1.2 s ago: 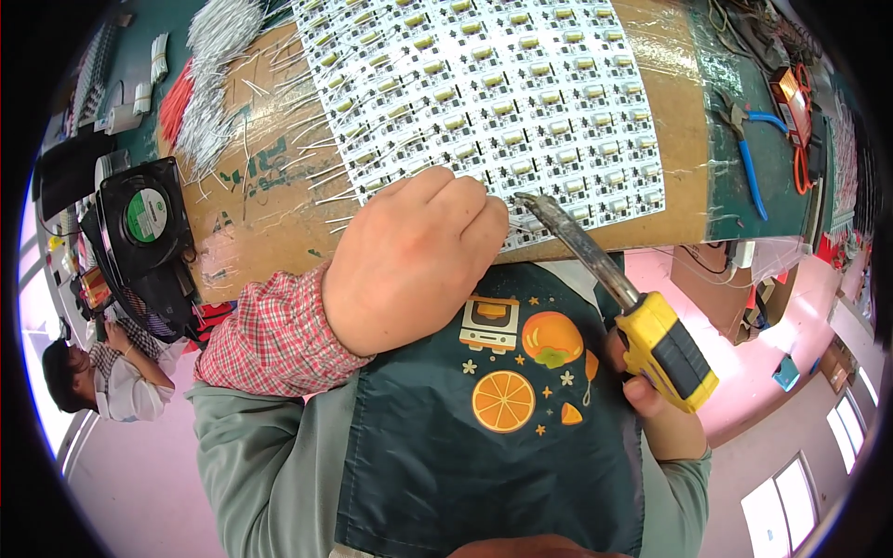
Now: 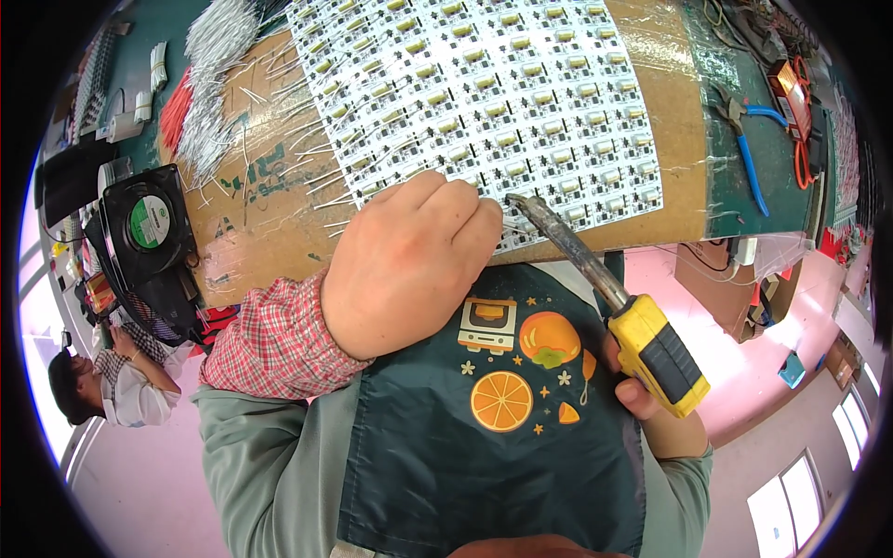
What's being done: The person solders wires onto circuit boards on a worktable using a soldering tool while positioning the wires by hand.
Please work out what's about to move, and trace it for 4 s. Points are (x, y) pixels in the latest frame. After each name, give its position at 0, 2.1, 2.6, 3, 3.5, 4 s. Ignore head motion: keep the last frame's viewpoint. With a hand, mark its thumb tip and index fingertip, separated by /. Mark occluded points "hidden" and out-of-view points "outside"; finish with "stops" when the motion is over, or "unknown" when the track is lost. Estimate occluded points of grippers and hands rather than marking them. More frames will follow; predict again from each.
yellow soldering gun: (638, 325) (632, 308) (625, 312) (621, 310) (630, 314) (628, 306)
small bunch of white wires: hidden hidden hidden hidden (485, 223) (489, 202)
left hand: (458, 240)/(484, 214) (446, 220)/(479, 195) unknown
right hand: (602, 392)/(598, 339) (596, 376)/(598, 352) (595, 376)/(590, 338) (588, 374)/(585, 326) (595, 378)/(588, 335) (590, 373)/(589, 337)

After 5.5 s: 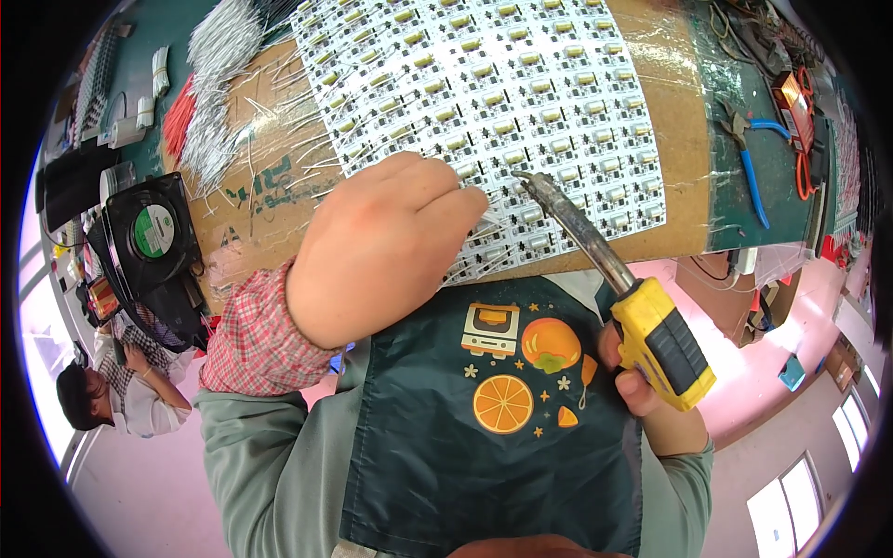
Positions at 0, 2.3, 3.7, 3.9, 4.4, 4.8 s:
yellow soldering gun: (645, 311) (638, 308) (626, 290) (623, 290) (629, 299) (631, 293)
left hand: (450, 220)/(472, 204) (450, 205)/(474, 189) (455, 196)/(477, 179) unknown
right hand: (606, 380)/(611, 361) (598, 375)/(604, 359) (588, 357)/(593, 351) stops

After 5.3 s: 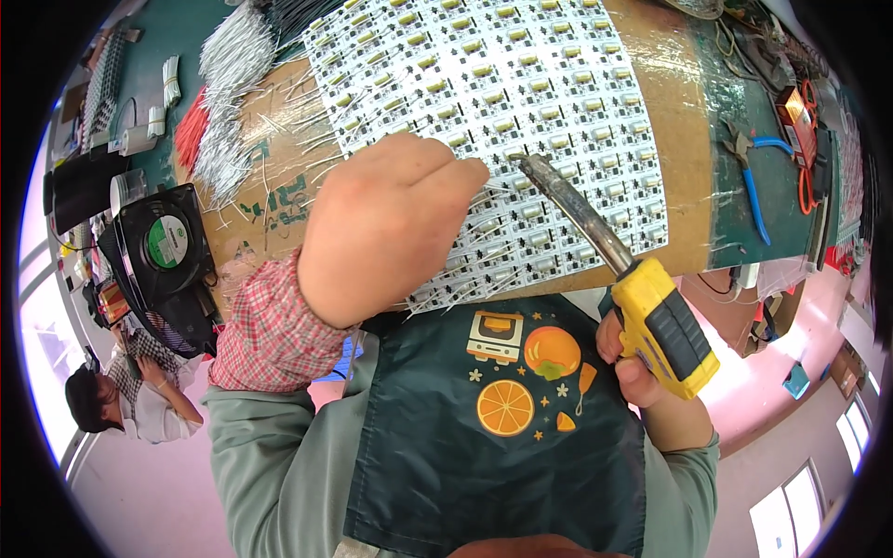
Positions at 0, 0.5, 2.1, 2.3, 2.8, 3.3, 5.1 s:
yellow soldering gun: (647, 290) (634, 285) (636, 295) (651, 295) (648, 286) (635, 286) (619, 276)
right hand: (603, 358)/(605, 351) (595, 356)/(598, 348) (596, 360)/(598, 347) (605, 365)/(608, 351) (604, 363)/(605, 344) (592, 360)/(600, 345) (587, 355)/(579, 316)

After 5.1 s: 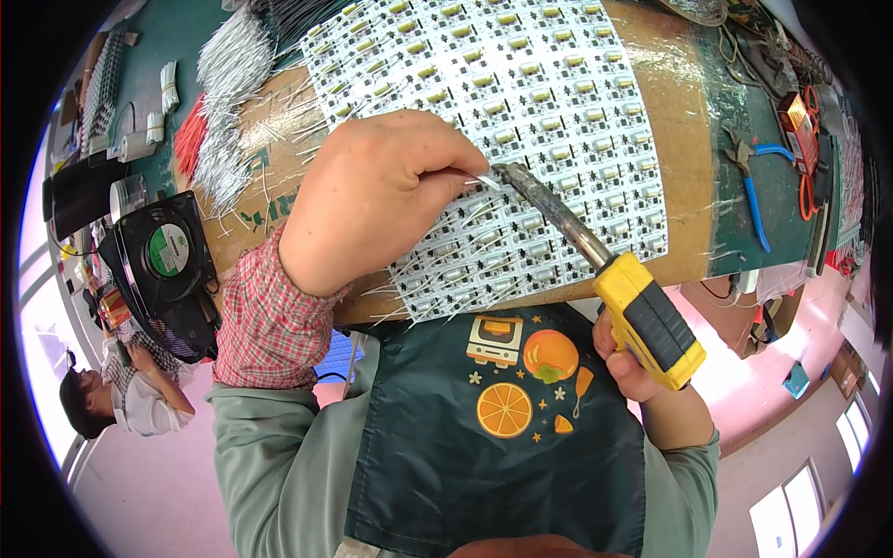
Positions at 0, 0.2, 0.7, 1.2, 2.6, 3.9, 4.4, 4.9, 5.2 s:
yellow soldering gun: (625, 283) (627, 283) (663, 291) (676, 273) (671, 263) (646, 260) (637, 259) (633, 258) (643, 261)
small bunch of white wires: hidden (487, 181) (489, 181) (460, 137) (470, 196) hidden hidden hidden hidden
right hand: (591, 362)/(584, 322) (592, 359)/(589, 334) (621, 367)/(619, 345) (635, 348)/(629, 328) (625, 337)/(629, 327) (600, 345)/(606, 329) (601, 340)/(607, 332) (598, 340)/(604, 329) (604, 344)/(612, 334)

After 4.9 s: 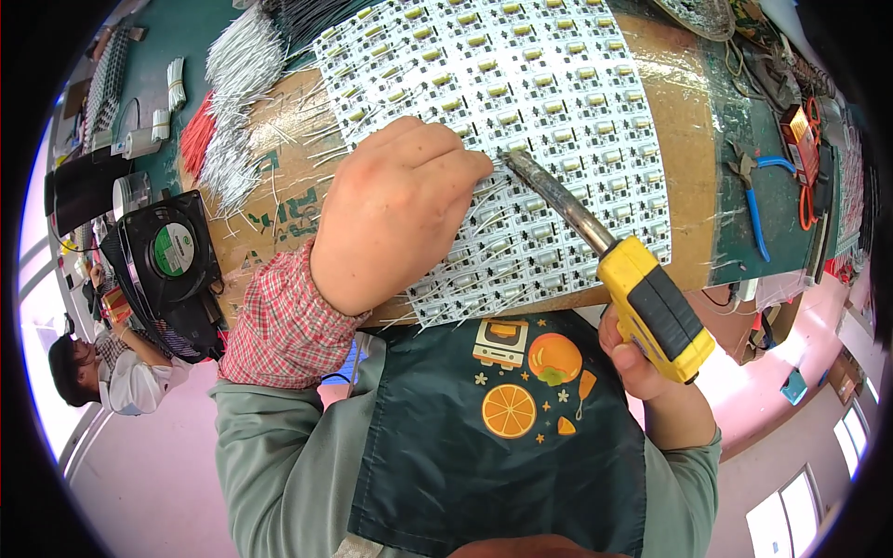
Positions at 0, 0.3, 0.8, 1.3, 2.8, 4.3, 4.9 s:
yellow soldering gun: (631, 269) (639, 273) (644, 260) (640, 255) (636, 248) (635, 224) (627, 214)
right hand: (594, 347)/(600, 336) (600, 351)/(608, 341) (610, 368)/(607, 330) (601, 347)/(606, 328) (613, 357)/(607, 278) (604, 327)/(602, 315) (599, 319)/(599, 305)

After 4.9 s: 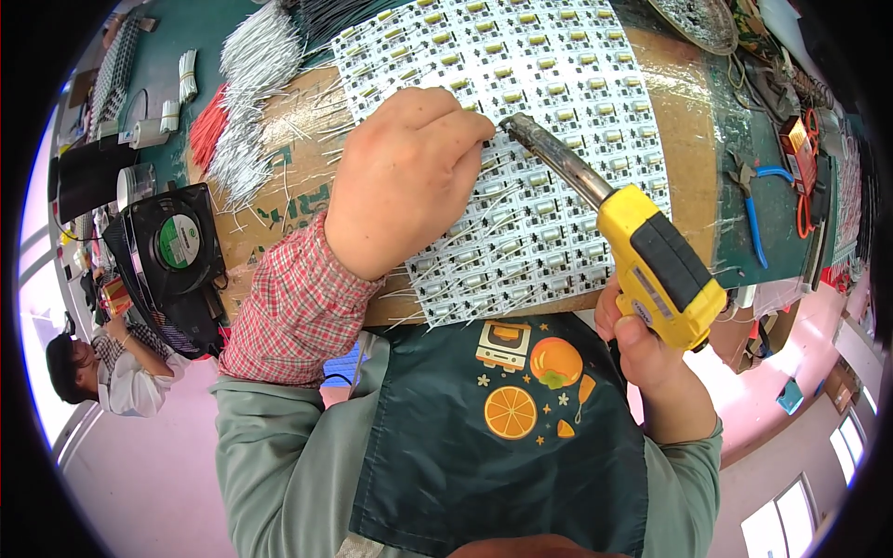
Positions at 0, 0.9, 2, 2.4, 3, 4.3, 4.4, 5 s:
yellow soldering gun: (632, 220) (634, 226) (646, 237) (798, 214) (784, 152) (643, 227) (643, 227) (662, 227)
right hand: (604, 322)/(603, 309) (607, 333)/(606, 276) (621, 350)/(614, 255) (756, 311)/(736, 204) (765, 248)/(731, 162) (625, 330)/(614, 287) (625, 330)/(615, 289) (648, 327)/(618, 246)

